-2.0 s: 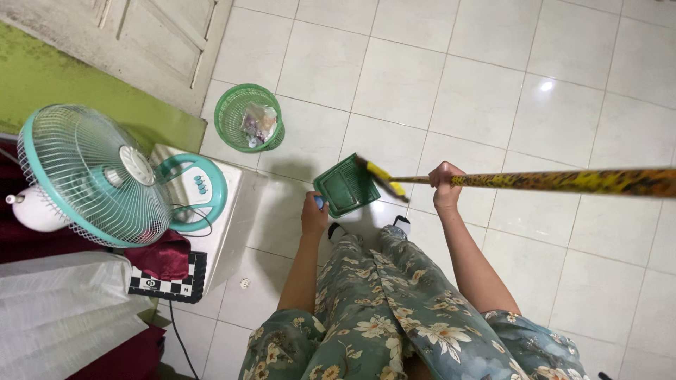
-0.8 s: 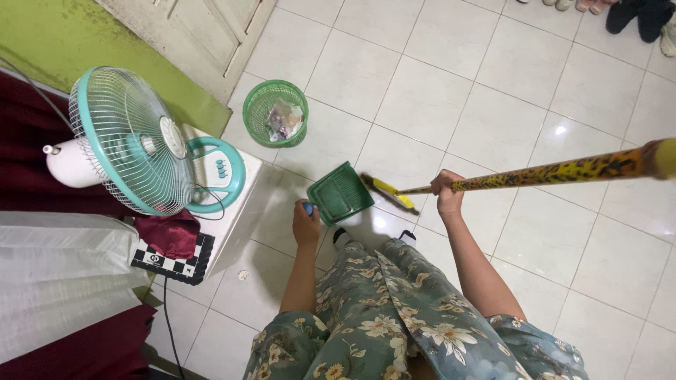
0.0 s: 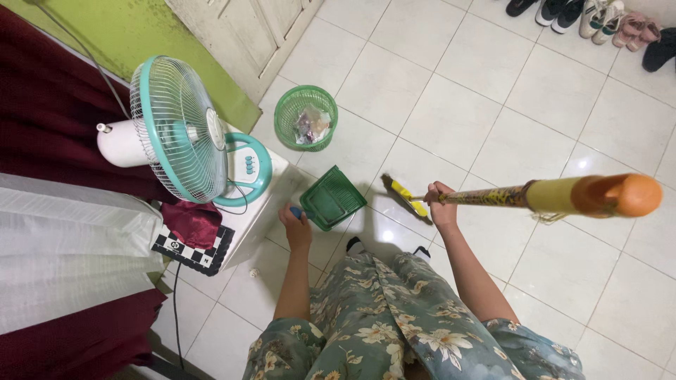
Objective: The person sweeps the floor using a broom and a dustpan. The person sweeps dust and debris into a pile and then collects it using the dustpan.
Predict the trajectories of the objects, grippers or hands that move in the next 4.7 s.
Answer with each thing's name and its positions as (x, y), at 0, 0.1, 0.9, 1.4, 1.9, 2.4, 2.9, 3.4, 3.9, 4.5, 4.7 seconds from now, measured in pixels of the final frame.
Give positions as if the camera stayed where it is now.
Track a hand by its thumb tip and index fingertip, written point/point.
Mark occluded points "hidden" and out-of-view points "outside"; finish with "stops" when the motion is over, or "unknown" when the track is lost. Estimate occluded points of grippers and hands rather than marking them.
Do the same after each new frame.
yellow broom with leopard-print handle: (446, 197) (445, 200) (446, 217) (510, 268) (539, 307) (509, 278) (525, 280) (561, 317) outside outside outside
left hand: (304, 212)/(288, 201) (304, 212)/(288, 200) (436, 222)/(440, 199) (572, 317)/(560, 293) (570, 322)/(566, 332) (553, 295)/(536, 311) (566, 290)/(536, 303) (615, 330)/(585, 338) outside outside outside
right hand: (431, 185)/(431, 200) (430, 186)/(430, 201) (425, 206)/(432, 214) (496, 262)/(502, 236) (517, 293)/(523, 291) (484, 263)/(483, 260) (503, 267)/(505, 266) (531, 296)/(535, 305) outside outside outside

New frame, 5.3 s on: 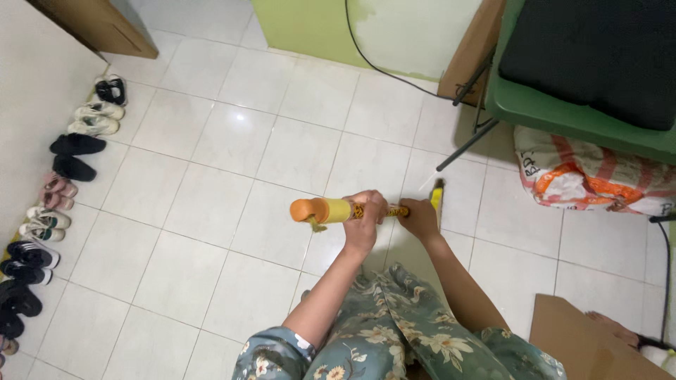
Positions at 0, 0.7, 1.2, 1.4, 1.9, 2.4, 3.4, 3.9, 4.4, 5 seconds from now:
yellow broom with leopard-print handle: (394, 210) (417, 147) (401, 110) (383, 95) (345, 77) (324, 36) outside outside outside outside
left hand: (377, 194)/(375, 219) (418, 122)/(414, 147) (388, 75)/(389, 96) (364, 53)/(364, 74) (316, 28)/(317, 51) outside/(297, 3) outside outside outside (322, 21)/(324, 11)
right hand: (399, 210)/(401, 210) (410, 160)/(415, 159) (403, 125)/(407, 124) (391, 116)/(394, 111) (363, 100)/(365, 99) (346, 66)/(346, 63) (279, 28)/(281, 25) outside outside outside

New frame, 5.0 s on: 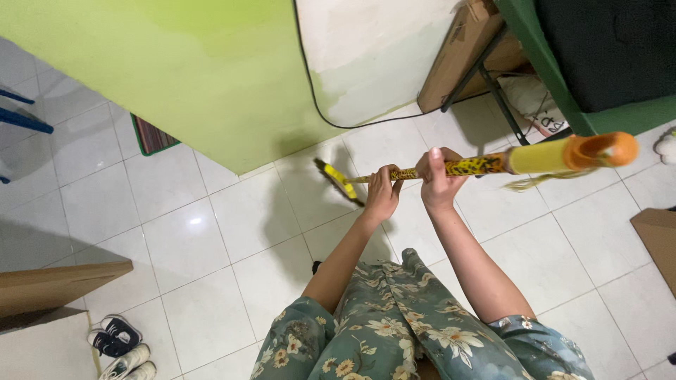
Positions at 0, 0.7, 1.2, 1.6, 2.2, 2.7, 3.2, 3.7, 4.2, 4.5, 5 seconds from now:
yellow broom with leopard-print handle: (407, 174) (445, 206) (459, 221) (472, 223) (481, 218) (439, 209) (429, 177) (431, 150) (431, 142) (445, 148) (506, 173)
left hand: (401, 180)/(395, 169) (420, 213)/(421, 203) (427, 222)/(430, 211) (440, 222)/(444, 213) (451, 216)/(453, 208) (410, 210)/(410, 204) (401, 186)/(402, 179) (405, 163)/(407, 156) (406, 159)/(408, 151) (418, 160)/(420, 153) (464, 180)/(468, 172)
right hand: (435, 150)/(437, 170) (541, 191)/(533, 213) (542, 225)/(543, 246) (560, 240)/(557, 262) (606, 234)/(592, 254) (527, 204)/(524, 222) (504, 162)/(504, 180) (507, 129)/(504, 151) (508, 117)/(504, 140) (524, 130)/(520, 153) (601, 170)/(593, 194)

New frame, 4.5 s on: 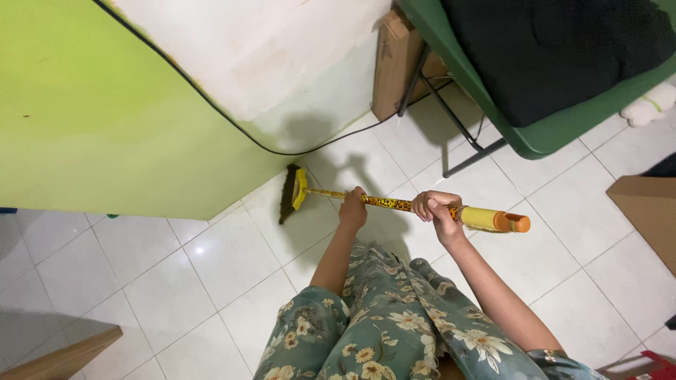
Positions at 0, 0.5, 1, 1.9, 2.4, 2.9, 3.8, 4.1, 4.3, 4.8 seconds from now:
yellow broom with leopard-print handle: (376, 201) (441, 218) (484, 245) (481, 255) (514, 263) (495, 265) (394, 288) (380, 299) (372, 307) (345, 322)
left hand: (363, 202)/(363, 195) (414, 214)/(415, 206) (452, 234)/(455, 224) (452, 243)/(448, 232) (483, 248)/(480, 236) (465, 250)/(460, 241) (380, 273)/(373, 267) (369, 280)/(363, 274) (362, 288)/(355, 282) (339, 305)/(332, 302)
right hand: (430, 199)/(435, 218) (513, 236)/(512, 256) (589, 281)/(582, 300) (577, 289)/(573, 304) (630, 318)/(617, 330) (624, 312)/(612, 323) (457, 306)/(467, 313) (433, 334)/(448, 332) (435, 346)/(449, 341) (386, 336)/(402, 339)

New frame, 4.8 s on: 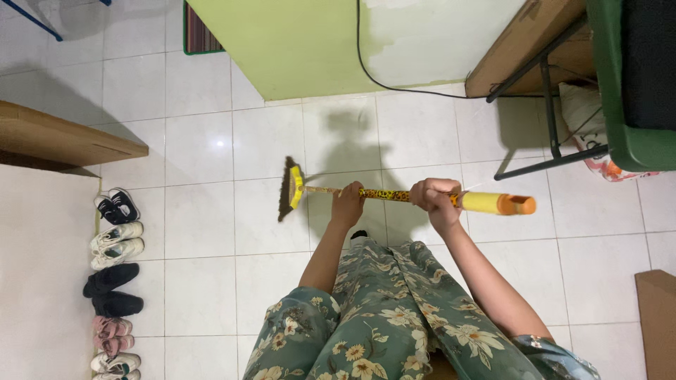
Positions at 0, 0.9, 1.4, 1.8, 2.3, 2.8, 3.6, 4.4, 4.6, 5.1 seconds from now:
yellow broom with leopard-print handle: (376, 194) (363, 183) (332, 191) (345, 188) (388, 187) (443, 196) (550, 237) (582, 238) (586, 228) (593, 166)
left hand: (365, 196)/(361, 189) (355, 184)/(353, 176) (329, 195)/(325, 189) (341, 191)/(337, 185) (375, 187)/(373, 181) (420, 195)/(422, 187) (507, 227)/(511, 219) (529, 224)/(532, 218) (533, 215)/(535, 209) (538, 169)/(541, 163)
right hand: (430, 193)/(438, 207) (422, 182)/(430, 197) (372, 182)/(383, 195) (387, 183)/(396, 197) (441, 192)/(447, 207) (510, 215)/(509, 235) (668, 281)/(652, 302) outside outside outside

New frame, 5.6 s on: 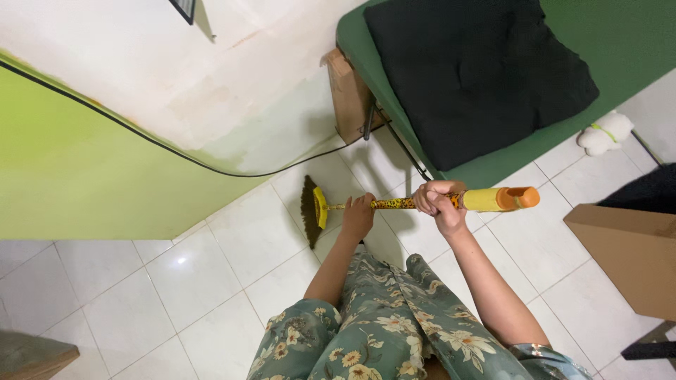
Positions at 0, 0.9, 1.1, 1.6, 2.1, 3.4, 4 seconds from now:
yellow broom with leopard-print handle: (386, 204) (386, 173) (393, 169) (395, 176) (378, 204) (395, 345) (383, 342)
left hand: (373, 208)/(372, 201) (374, 186)/(371, 177) (382, 181)/(376, 173) (400, 178)/(386, 167) (382, 198)/(367, 192) (393, 315)/(374, 309) outside
right hand: (430, 191)/(442, 209) (423, 138)/(427, 153) (424, 138)/(435, 155) (414, 158)/(428, 166) (383, 205)/(393, 207) outside (375, 365)/(380, 353)

